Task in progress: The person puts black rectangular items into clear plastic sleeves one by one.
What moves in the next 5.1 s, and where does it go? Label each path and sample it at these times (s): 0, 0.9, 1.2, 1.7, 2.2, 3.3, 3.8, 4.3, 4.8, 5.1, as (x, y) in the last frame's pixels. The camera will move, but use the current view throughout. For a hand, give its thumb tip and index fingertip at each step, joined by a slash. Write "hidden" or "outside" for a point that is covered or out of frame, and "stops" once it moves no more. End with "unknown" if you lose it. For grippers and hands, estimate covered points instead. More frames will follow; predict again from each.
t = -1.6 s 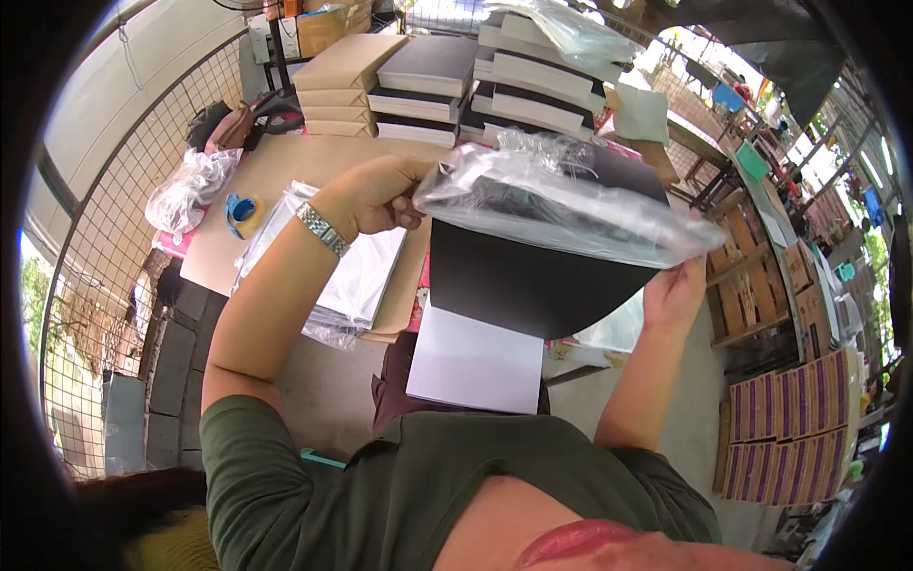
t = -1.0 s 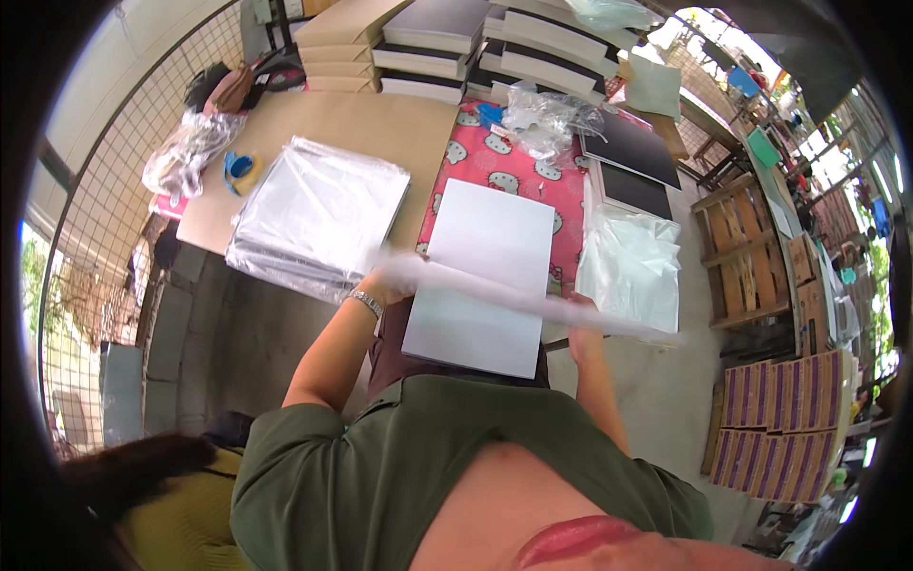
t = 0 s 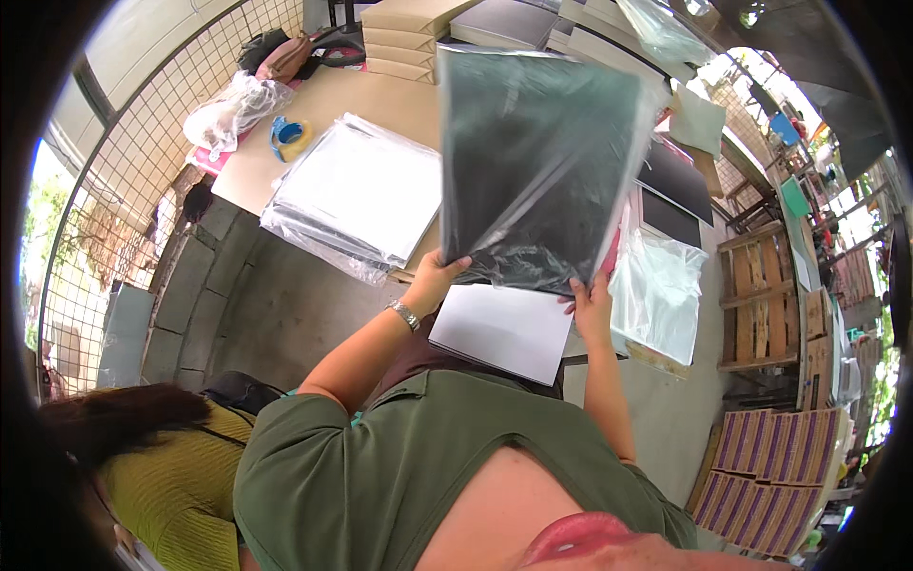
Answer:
black and white board: (534, 174) (385, 189) stops
clear plastic sleeve: (536, 168) (382, 186) stops
clear plastic sleeve: hidden (652, 276) (661, 280) (653, 293) (650, 286) (558, 317) (560, 320) (550, 320) (508, 326) (481, 286)
left hand: (467, 258)/(469, 254) (394, 249)/(361, 238) (427, 260)/(414, 240) (413, 270)/(412, 257) (492, 288)/(499, 277) (541, 274)/(534, 251) (528, 274)/(527, 240) (526, 276)/(526, 251) (489, 250)/(495, 258) (456, 210)/(478, 211)
right hand: (575, 281)/(582, 275) (634, 312)/(644, 310) (671, 293)/(680, 290) (644, 295)/(652, 278) (632, 290)/(634, 287) (578, 243)/(575, 241) (568, 259)/(566, 266) (556, 274)/(558, 281) (532, 313)/(515, 314) (584, 373)/(562, 373)

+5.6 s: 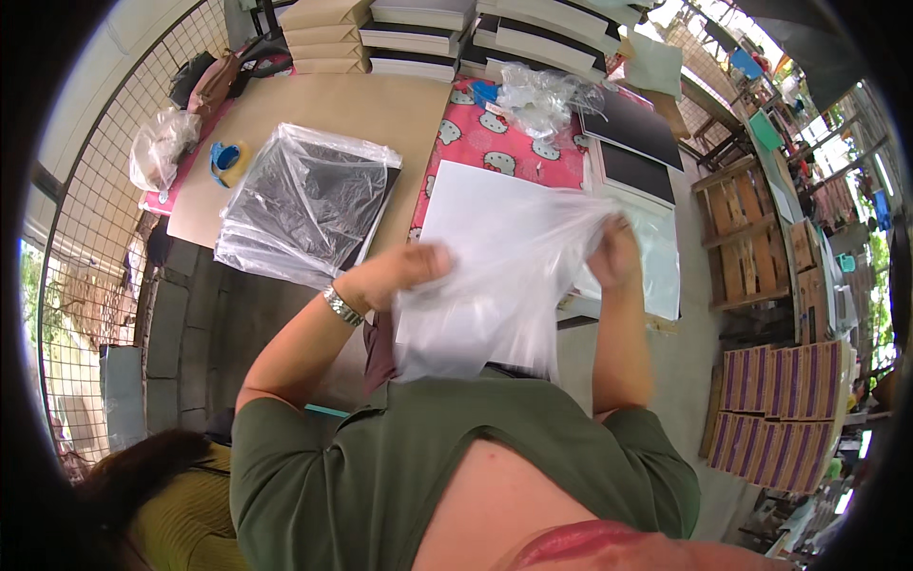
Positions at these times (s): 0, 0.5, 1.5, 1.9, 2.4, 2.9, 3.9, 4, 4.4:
black and white board: (488, 250) (488, 250) (490, 249) (583, 281) (476, 414) (471, 417) (375, 170) (334, 176) (313, 207)
clear plastic sleeve: (499, 278) (514, 246) (514, 156) (527, 272) (475, 414) (472, 423) (371, 167) (331, 173) (312, 204)
left hand: (440, 275)/(457, 270) (429, 244)/(441, 246) (436, 129)/(439, 132) (379, 236)/(383, 254) (373, 365)/(349, 381) (389, 300)/(389, 304) (358, 255)/(359, 249) (338, 249)/(338, 243) (350, 263)/(327, 261)
right hand: (600, 223)/(590, 215) (600, 214)/(589, 210) (590, 172)/(585, 173) (673, 274)/(660, 250) (619, 396)/(607, 363) (554, 321)/(547, 305) (536, 259)/(537, 254) (570, 253)/(579, 245) (594, 273)/(598, 271)

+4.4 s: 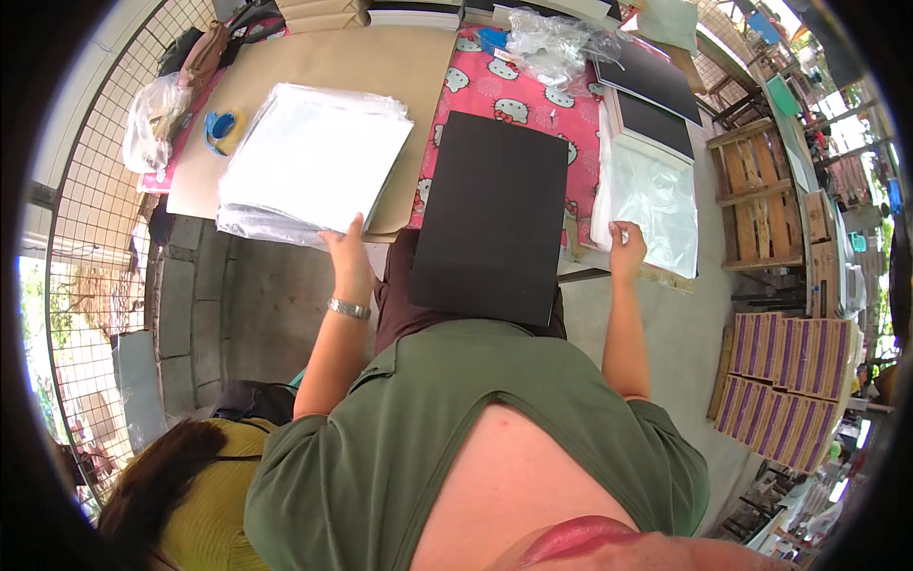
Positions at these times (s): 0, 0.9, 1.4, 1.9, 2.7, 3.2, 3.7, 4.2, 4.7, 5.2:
clear plastic sleeve: (317, 157) (341, 146) stops
black and white board: (491, 217) (491, 217) (491, 217) (491, 217) (491, 217) (491, 217) (495, 220) (500, 206) (512, 344) (515, 370)
clear plastic sleeve: (635, 204) (539, 277) (541, 267) (517, 272) (524, 230) (507, 152) (508, 137) (523, 106) (517, 353) (522, 367)
left hand: (360, 216)/(335, 215) (519, 245)/(523, 245) (502, 242)/(504, 240) (429, 210)/(445, 220) (430, 218)/(453, 216) (433, 126)/(445, 128) (457, 113)/(455, 121) (450, 72)/(449, 83) (398, 314)/(338, 312) (418, 288)/(418, 289)
right hand: (615, 228)/(620, 226) (531, 240)/(534, 238) (561, 211)/(549, 215) (583, 264)/(562, 269) (622, 179)/(607, 186) (589, 158)/(589, 149) (575, 142)/(578, 147) (601, 116)/(608, 116) (733, 357)/(736, 304) (607, 323)/(597, 295)

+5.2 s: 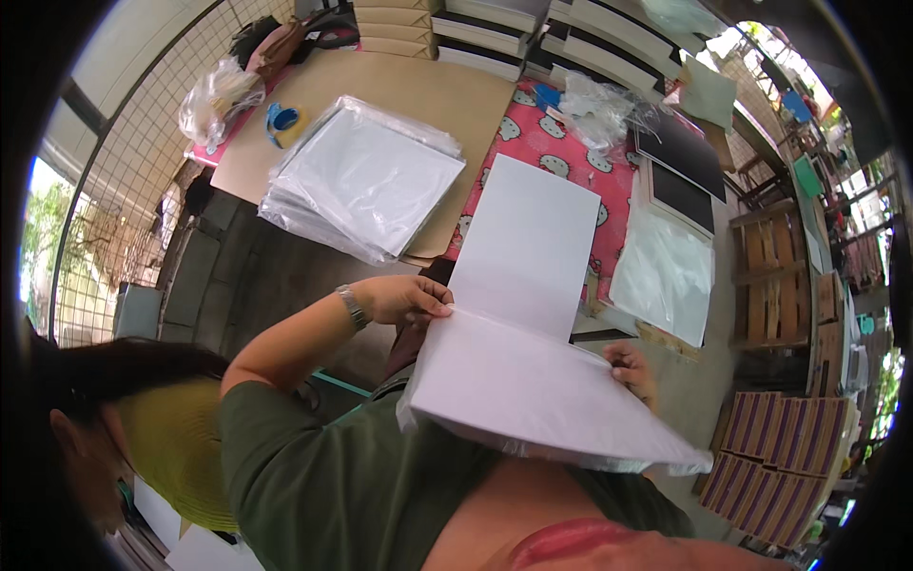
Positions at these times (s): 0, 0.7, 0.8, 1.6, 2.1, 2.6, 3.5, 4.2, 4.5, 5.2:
black and white board: (531, 393) (588, 337) (584, 219) (380, 163) (379, 174) stops
clear plastic sleeve: (531, 400) (589, 338) (588, 223) (373, 149) (370, 167) stops
clear plastic sleeve: hidden hidden hidden hidden (663, 263) (664, 270) (664, 264) (666, 275) (648, 264) (551, 280)
left hand: (447, 312)/(446, 313) (475, 321)/(493, 313) (482, 281)/(490, 281) (356, 193)/(359, 196) (413, 235)/(400, 212) (441, 248)/(442, 242) (531, 287)/(535, 280) (522, 283)/(524, 276) (526, 289)/(532, 272) (538, 248)/(541, 243)
right hand: (612, 374)/(606, 348) (584, 342)/(589, 323) (580, 322)/(587, 303) (578, 238)/(581, 225) (634, 284)/(644, 284) (635, 288)/(644, 285) (638, 260)/(645, 260) (626, 281)/(645, 250) (616, 276)/(618, 272) (576, 242)/(569, 249)

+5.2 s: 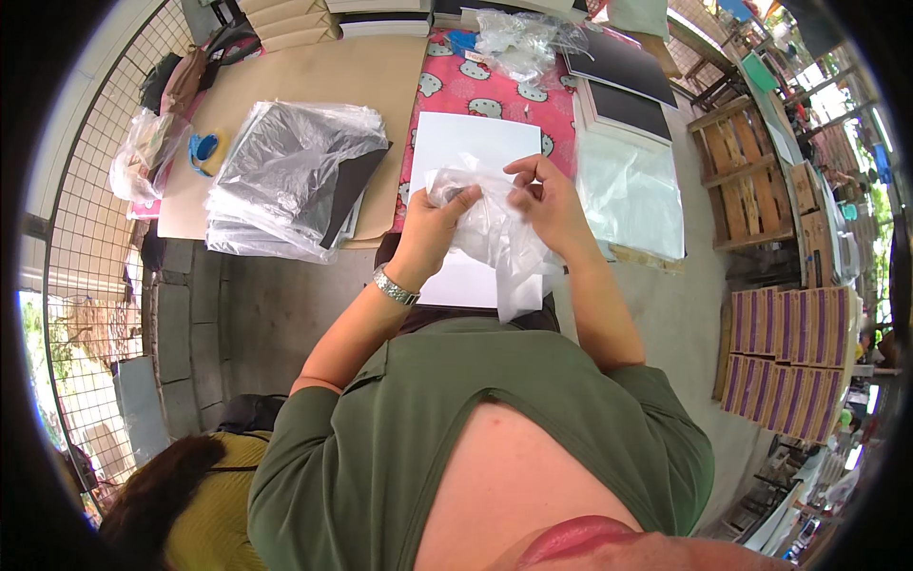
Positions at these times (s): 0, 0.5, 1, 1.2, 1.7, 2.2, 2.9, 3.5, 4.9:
black and white board: (475, 157) (475, 157) (475, 157) (475, 157) (475, 157) (475, 157) (471, 211) (502, 153) (352, 115)
clear plastic sleeve: (496, 228) (481, 217) (441, 241) (452, 268) (462, 264) (488, 203) (470, 132) (523, 62) (354, 110)
clear plastic sleeve: hidden hidden hidden hidden hidden hidden (419, 230) (335, 219) (373, 292)
left hand: (476, 197)/(479, 191) (469, 197)/(462, 180) (386, 195)/(407, 210) (358, 245)/(393, 233) (373, 266)/(413, 248) (400, 229)/(407, 221) (411, 121)/(403, 123) (359, 67)/(376, 69) (329, 215)/(326, 212)
right hand: (515, 180)/(510, 189) (499, 161)/(497, 157) (509, 239)/(504, 244) (555, 258)/(538, 250) (572, 236)/(571, 228) (614, 155)/(595, 140) (532, 132)/(536, 122) (711, 104)/(685, 80) (468, 154)/(469, 156)

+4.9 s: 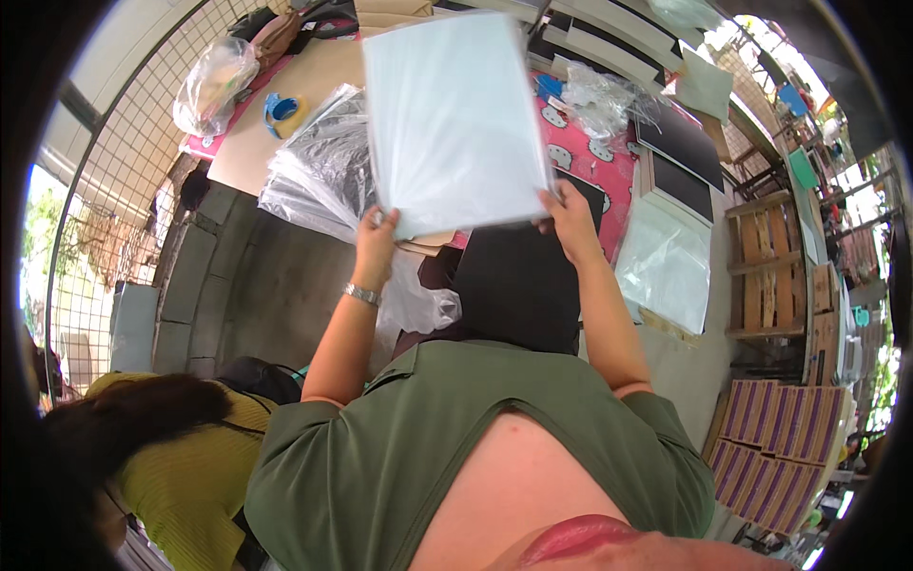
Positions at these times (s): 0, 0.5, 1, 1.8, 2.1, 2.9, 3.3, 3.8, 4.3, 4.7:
black and white board: (454, 126) (372, 154) (390, 153) stops
clear plastic sleeve: (454, 121) (370, 152) (387, 150) stops
black and white board: (521, 278) (521, 278) (521, 278) (521, 278) (521, 278) (521, 278) (521, 278) (543, 245) (660, 216) (617, 255)
clear plastic sleeve: (414, 297) (408, 280) (510, 226) (554, 282) (574, 300) (577, 260) (549, 213) (546, 177) (600, 224) (562, 260)
left hand: (396, 211)/(391, 207) (357, 213)/(337, 214) (523, 212)/(529, 179) (550, 268)/(552, 249) (526, 271)/(525, 278) (507, 279)/(505, 279) (485, 168)/(495, 172) (497, 150)/(491, 159) (500, 114)/(490, 131) (477, 198)/(472, 208)
right hand: (543, 193)/(542, 195) (540, 213)/(535, 210) (565, 210)/(560, 208) (584, 268)/(574, 263) (661, 299)/(644, 292) (663, 220)/(646, 210) (639, 207)/(628, 194) (604, 181)/(606, 188) (739, 234)/(726, 214) (665, 268)/(657, 257)

